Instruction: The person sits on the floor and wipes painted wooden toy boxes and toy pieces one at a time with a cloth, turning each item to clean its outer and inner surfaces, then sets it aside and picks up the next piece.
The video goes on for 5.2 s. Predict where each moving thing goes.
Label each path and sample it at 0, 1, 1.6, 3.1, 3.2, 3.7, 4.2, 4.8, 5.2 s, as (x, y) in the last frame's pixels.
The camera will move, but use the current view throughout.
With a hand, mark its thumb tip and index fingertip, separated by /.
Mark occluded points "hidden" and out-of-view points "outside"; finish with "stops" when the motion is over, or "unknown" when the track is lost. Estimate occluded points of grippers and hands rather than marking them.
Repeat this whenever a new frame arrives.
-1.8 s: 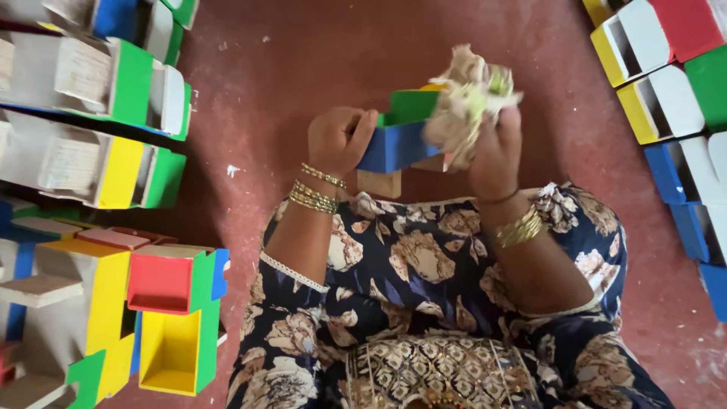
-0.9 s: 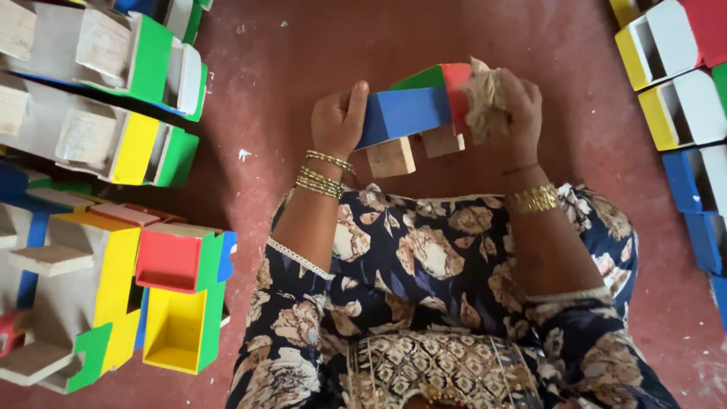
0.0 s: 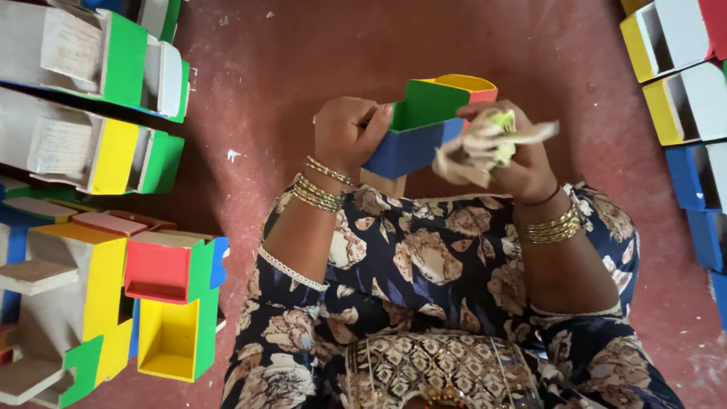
multicolored wooden toy truck with blue sides: (425, 127) (416, 110) (418, 110) (419, 119) (423, 120) (411, 107) (417, 112) (425, 129) (406, 128)
crumpled beige cloth: (486, 145) (484, 107) (474, 107) (420, 131) (402, 128) (473, 109) (456, 113) (508, 84) (473, 118)
left hand: (388, 106)/(370, 130) (354, 77)/(349, 101) (362, 79)/(359, 104) (373, 91)/(367, 112) (373, 90)/(367, 113) (351, 74)/(345, 100) (363, 82)/(359, 106) (392, 105)/(377, 120) (357, 93)/(322, 77)
right hand: (475, 155)/(468, 119) (489, 90)/(493, 85) (470, 100)/(477, 85) (430, 132)/(422, 101) (408, 154)/(404, 126) (470, 95)/(479, 81) (429, 118)/(419, 101) (494, 76)/(495, 78) (478, 117)/(475, 121)

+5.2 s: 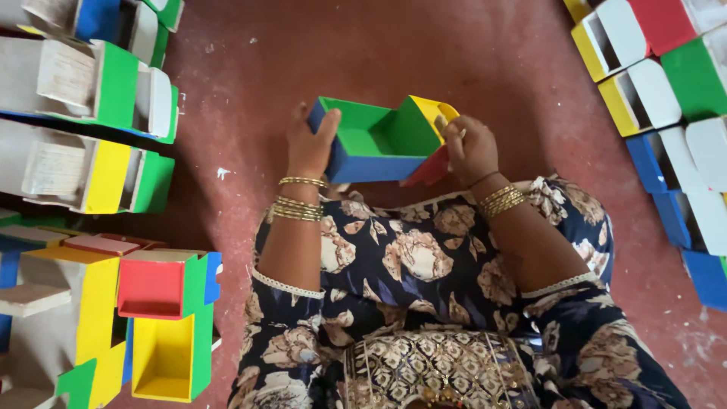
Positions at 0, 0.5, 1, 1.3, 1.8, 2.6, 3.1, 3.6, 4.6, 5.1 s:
multicolored wooden toy truck with blue sides: (386, 141) (383, 122) (390, 135) (395, 142) (410, 155) (407, 142) (386, 123) (387, 121) (401, 128) (402, 128)
crumpled beige cloth: (448, 127) (495, 110) (451, 120) (471, 121) (404, 123) (442, 106) (427, 115) (430, 109) (426, 112) (455, 116)
left hand: (337, 111)/(304, 99) (339, 115)/(320, 89) (357, 132)/(345, 92) (359, 149)/(360, 104) (384, 165)/(391, 118) (386, 144)/(366, 110) (359, 135)/(338, 107) (358, 134)/(336, 101) (384, 150)/(371, 105) (377, 144)/(362, 102)
right hand: (452, 126)/(450, 130) (518, 93)/(492, 86) (462, 100)/(458, 88) (491, 84)/(474, 88) (403, 150)/(401, 130) (450, 106)/(459, 89) (427, 134)/(422, 118) (435, 117)/(440, 86) (434, 120)/(436, 92) (453, 108)/(460, 104)

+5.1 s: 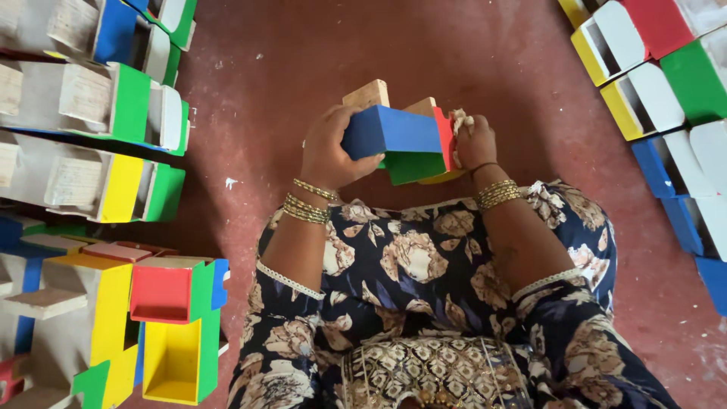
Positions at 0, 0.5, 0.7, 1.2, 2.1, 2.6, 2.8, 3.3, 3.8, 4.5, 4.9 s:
multicolored wooden toy truck with blue sides: (403, 136) (400, 139) (399, 136) (399, 138) (384, 130) (380, 128) (379, 126) (374, 126) (378, 133) (392, 155) (396, 154)
crumpled beige cloth: (460, 123) (413, 136) (449, 133) (461, 142) (452, 150) (454, 167) (453, 165) (467, 142) (414, 138) (434, 131) (485, 108)
left hand: (379, 153)/(364, 112) (385, 158)/(373, 118) (380, 156)/(366, 114) (365, 175)/(370, 128) (350, 124)/(340, 122) (333, 109)/(306, 94) (332, 109)/(309, 95) (330, 109)/(306, 94) (340, 124)/(314, 99) (361, 153)/(344, 99) (356, 148)/(331, 101)
right hand: (457, 115)/(465, 111) (417, 144)/(413, 124) (449, 123)/(449, 107) (455, 114)/(454, 112) (447, 128)/(450, 115) (441, 131)/(450, 126) (440, 129)/(451, 127) (482, 106)/(480, 106) (406, 151)/(410, 150) (438, 147)/(433, 130) (479, 113)/(484, 105)

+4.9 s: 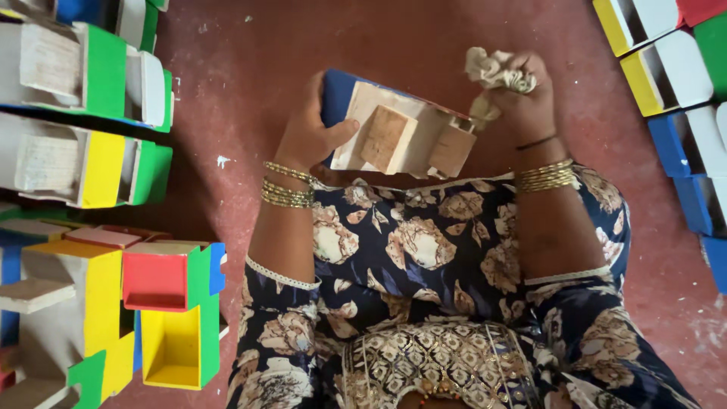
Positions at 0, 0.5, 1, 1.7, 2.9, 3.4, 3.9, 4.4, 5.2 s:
multicolored wooden toy truck with blue sides: (398, 130) (389, 126) (380, 119) (380, 118) (382, 114) (384, 113) (384, 110) (383, 110) (376, 101)
crumpled beige cloth: (494, 80) (477, 103) (456, 96) (465, 97) (438, 120) (497, 86) (457, 101) (439, 119) (436, 106)
left hand: (355, 123)/(328, 70) (344, 118)/(325, 72) (322, 104)/(308, 72) (324, 105)/(312, 75) (330, 99)/(313, 74) (335, 101)/(315, 67) (333, 100)/(316, 63) (334, 99)/(313, 64) (328, 90)/(309, 67)
right hand: (488, 85)/(493, 76) (462, 94)/(469, 87) (444, 105)/(449, 79) (444, 106)/(451, 86) (435, 132)/(441, 106) (485, 69)/(493, 67) (442, 99)/(456, 93) (437, 121)/(448, 101) (427, 125)/(441, 88)

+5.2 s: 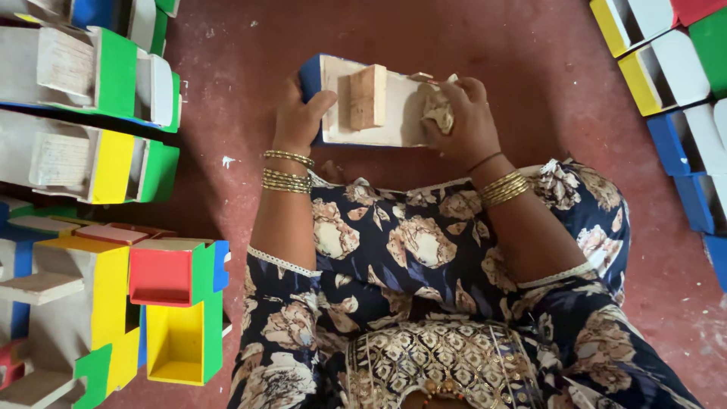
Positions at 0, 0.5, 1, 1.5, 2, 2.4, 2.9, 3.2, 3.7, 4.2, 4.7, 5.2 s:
multicolored wooden toy truck with blue sides: (378, 105) (389, 114) (389, 118) (392, 117) (390, 114) (398, 112) (401, 118) (392, 105) (394, 128) (387, 124) stops
crumpled beige cloth: (437, 109) (473, 97) (438, 100) (412, 164) (389, 149) (377, 179) (363, 128) (392, 191) (429, 112) (440, 116) (393, 178) (446, 124)
left hand: (331, 94)/(313, 72) (345, 107)/(322, 69) (347, 108)/(324, 72) (345, 106)/(322, 69) (342, 102)/(327, 76) (354, 94)/(334, 74) (350, 88)/(333, 73) (338, 76)/(315, 67) (353, 111)/(327, 74) (349, 104)/(325, 66) (334, 94)/(313, 63) (341, 100)/(320, 60)
right hand: (429, 127)/(443, 91) (466, 82)/(478, 77) (426, 132)/(428, 95) (419, 164)/(413, 145) (398, 177)/(383, 140) (399, 211)/(377, 180) (373, 170)/(358, 130) (404, 195)/(391, 177) (402, 169)/(399, 134) (445, 129)/(450, 106) (400, 192)/(388, 176) (450, 112)/(455, 101)

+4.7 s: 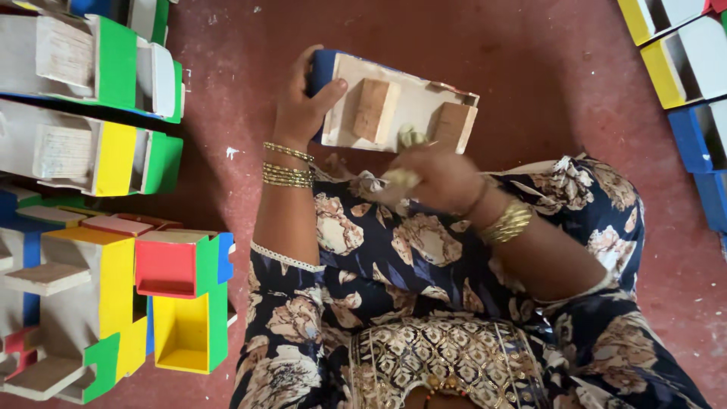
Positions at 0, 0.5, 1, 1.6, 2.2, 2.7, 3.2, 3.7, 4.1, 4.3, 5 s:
multicolored wooden toy truck with blue sides: (392, 108) (392, 111) (387, 94) (396, 106) (405, 123) (403, 120) (405, 117) (404, 122) (401, 136) (400, 135) (397, 121)
crumpled beige cloth: (400, 170) (456, 114) (481, 83) (495, 75) (453, 103) (445, 106) (453, 101) (461, 87) (414, 102) (407, 105) (467, 105)
left hand: (340, 83)/(319, 50) (347, 89)/(326, 47) (330, 67)/(317, 47) (347, 79)/(322, 48) (374, 100)/(347, 52) (371, 100)/(343, 52) (371, 97)/(344, 51) (371, 108)/(350, 53) (378, 134)/(372, 66) (376, 133)/(372, 66) (353, 117)/(348, 72)
right hand: (407, 185)/(395, 168) (460, 102)/(465, 90) (462, 85)/(463, 60) (492, 93)/(506, 63) (460, 113)/(468, 94) (453, 120)/(457, 98) (468, 92)/(477, 89) (479, 85)/(472, 80) (441, 127)/(429, 110) (438, 125)/(425, 113) (477, 102)/(479, 93)

